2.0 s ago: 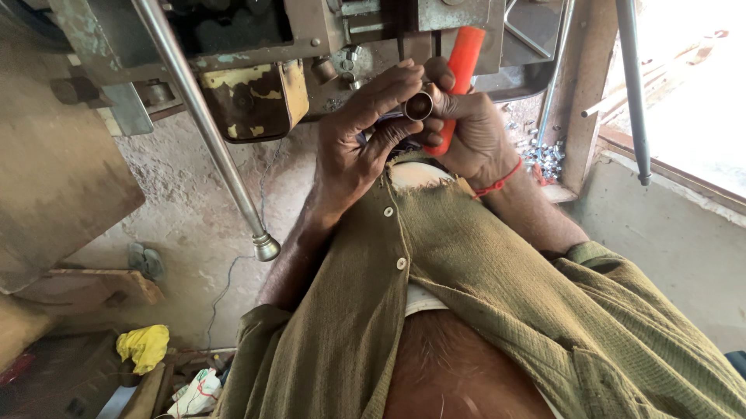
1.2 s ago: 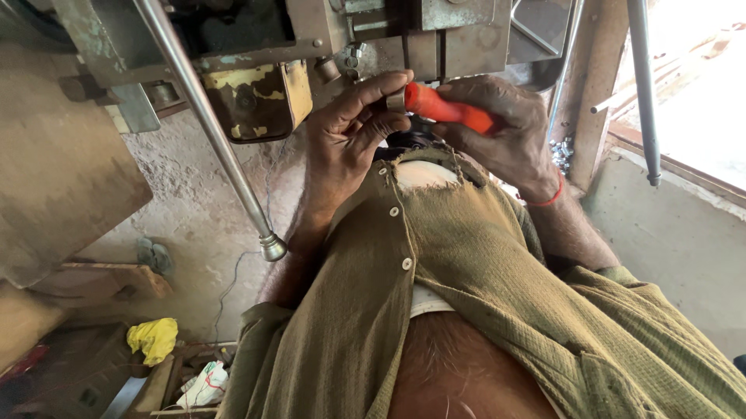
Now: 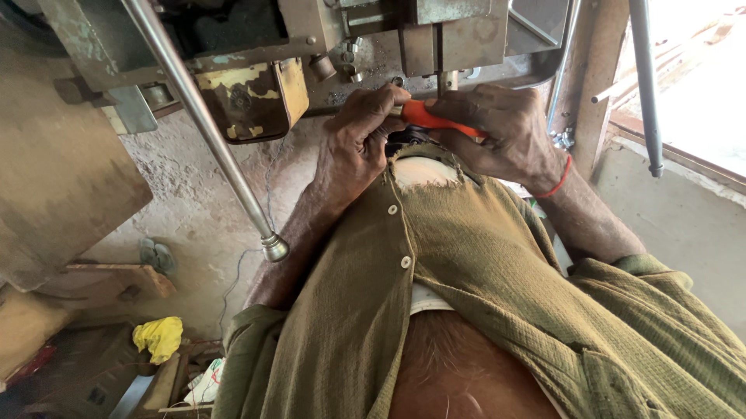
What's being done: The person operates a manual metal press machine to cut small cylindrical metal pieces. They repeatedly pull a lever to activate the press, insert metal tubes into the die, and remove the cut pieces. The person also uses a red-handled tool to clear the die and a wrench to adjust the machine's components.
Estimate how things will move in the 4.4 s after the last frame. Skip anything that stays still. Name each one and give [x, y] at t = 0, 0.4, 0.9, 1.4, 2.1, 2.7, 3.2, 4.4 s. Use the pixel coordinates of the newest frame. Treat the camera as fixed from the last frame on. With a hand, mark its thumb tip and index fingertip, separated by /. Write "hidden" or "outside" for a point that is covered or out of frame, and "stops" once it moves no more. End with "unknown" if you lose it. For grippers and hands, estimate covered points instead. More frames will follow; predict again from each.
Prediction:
small metal ring: [396, 111] [396, 112] [409, 117] [410, 146] [383, 135] hidden hidden hidden
red-handled tool: [439, 120] [441, 124] [455, 123] [456, 143] [515, 127] hidden hidden hidden
long chrome lever with ball end: [206, 126] [206, 126] [206, 126] [206, 126] [206, 126] [206, 126] [206, 126] [61, 120]
dark gray lever rod: [646, 81] [646, 81] [646, 81] [646, 81] [646, 81] [646, 81] [646, 81] outside
left hand: [391, 110]/[402, 94] [395, 119]/[404, 91] [422, 141]/[410, 80] [427, 166]/[423, 131] [378, 123]/[373, 107] [301, 83]/[316, 83] [171, 204]/[163, 185] [189, 193]/[122, 164]
right hand: [436, 131]/[436, 104] [435, 137]/[433, 103] [449, 139]/[450, 105] [445, 155]/[445, 125] [513, 118]/[496, 127] [488, 56]/[473, 62] [526, 104]/[533, 103] [637, 12]/[614, 48]

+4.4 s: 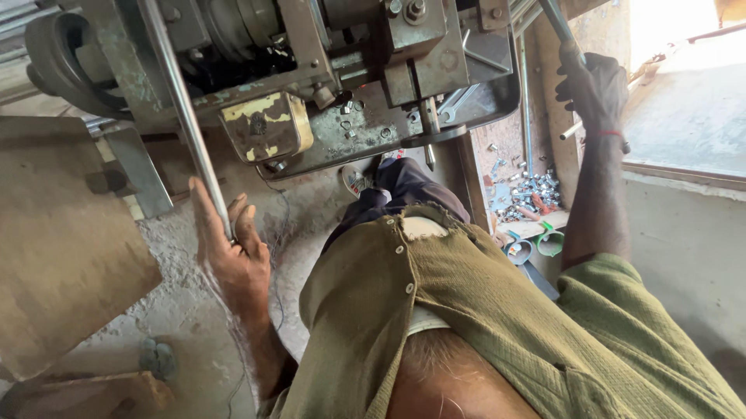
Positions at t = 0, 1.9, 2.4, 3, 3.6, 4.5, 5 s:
long chrome lever with ball end: [188, 116] [208, 202] [202, 233] [168, 109] stops
dark gray lever rod: [558, 26] hidden hidden hidden outside hidden hidden
open-ended steel wrench: hidden hidden hidden hidden hidden [520, 31] [382, 59]
left hand: [245, 208]/[196, 184] [167, 247]/[186, 240] [181, 273]/[185, 252] [395, 197]/[385, 197] [381, 219]/[389, 225] [355, 112]/[353, 108] [375, 16]/[376, 10]
right hand: [573, 41]/[566, 72] outside [511, 48]/[516, 43] [489, 76]/[487, 82] [464, 70]/[472, 76] [503, 54]/[498, 47] [380, 90]/[373, 79]

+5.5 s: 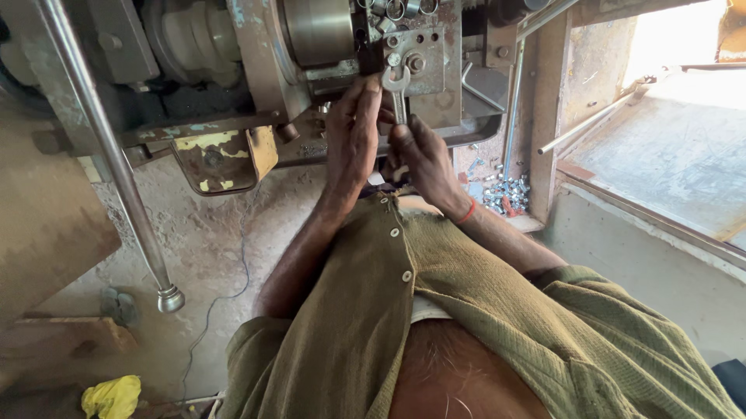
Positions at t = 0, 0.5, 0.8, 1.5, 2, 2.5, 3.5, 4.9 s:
open-ended steel wrench: [401, 116] [384, 128] [388, 131] [387, 127] [425, 129] [483, 142] hidden hidden
L-shaped hex key: [478, 94] [478, 94] [478, 94] [478, 94] [478, 94] [478, 94] [478, 94] [510, 58]
left hand: [372, 87]/[389, 79] [388, 68]/[390, 58] [392, 64]/[392, 54] [391, 62]/[388, 57] [391, 75]/[392, 91] [386, 81]/[367, 72] [400, 96]/[371, 41] [382, 79]/[377, 34]
right hand: [400, 129]/[387, 133] [378, 134]/[370, 122] [381, 137]/[373, 125] [394, 117]/[366, 126] [432, 120]/[421, 155] [466, 152]/[467, 157] [456, 129]/[457, 124] [510, 79]/[507, 71]

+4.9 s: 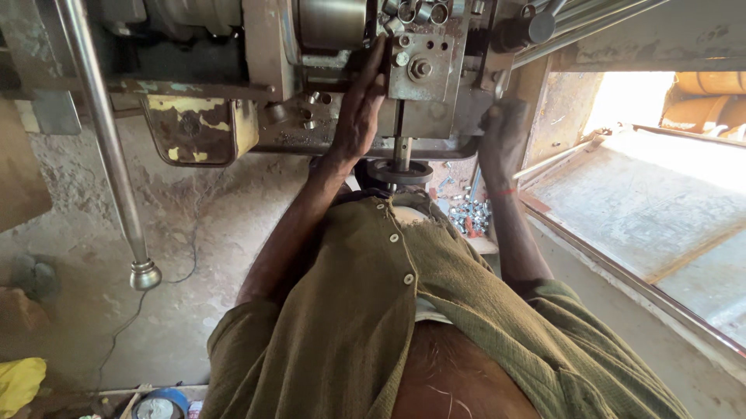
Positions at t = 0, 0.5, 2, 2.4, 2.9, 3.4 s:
L-shaped hex key: [499, 90] [490, 63] hidden outside hidden outside
left hand: [379, 86]/[380, 41] [398, 82]/[391, 32] [399, 98]/[393, 34] stops
right hand: [497, 109]/[495, 101] [510, 83]/[508, 80] [441, 47]/[440, 39] [493, 84]/[479, 81] [497, 44]/[477, 45] [504, 27]/[479, 35]

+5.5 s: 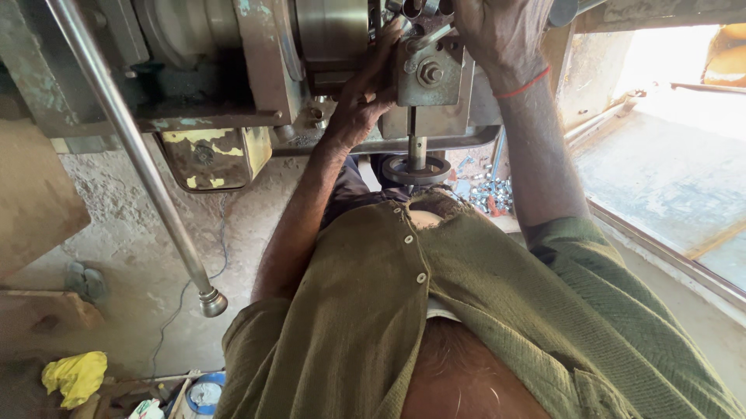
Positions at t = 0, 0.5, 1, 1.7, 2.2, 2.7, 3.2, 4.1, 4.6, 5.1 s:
L-shaped hex key: hidden hidden hidden [426, 53] [429, 68] [420, 28] hidden hidden hidden hidden
left hand: [406, 94]/[391, 29] [405, 96]/[390, 27] [404, 94]/[390, 28] [402, 94]/[389, 29] [398, 98]/[382, 43] [394, 94]/[394, 67] [413, 86]/[399, 53] [295, 261]/[293, 241] [226, 269]/[217, 252] [323, 212]/[321, 191]

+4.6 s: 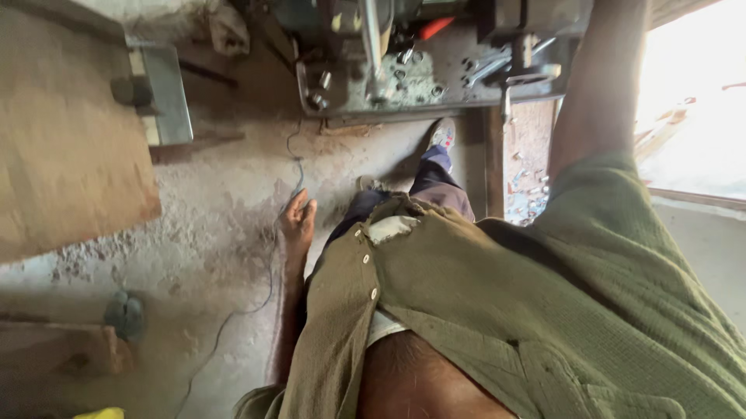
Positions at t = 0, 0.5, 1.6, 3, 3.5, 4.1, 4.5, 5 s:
L-shaped hex key: hidden hidden [549, 18] [589, 17] stops
left hand: [314, 202]/[304, 189] [423, 119]/[419, 105] outside [483, 76]/[475, 58] [442, 105]/[432, 93] [445, 77]/[437, 66] [485, 48]/[477, 49] [535, 17]/outside

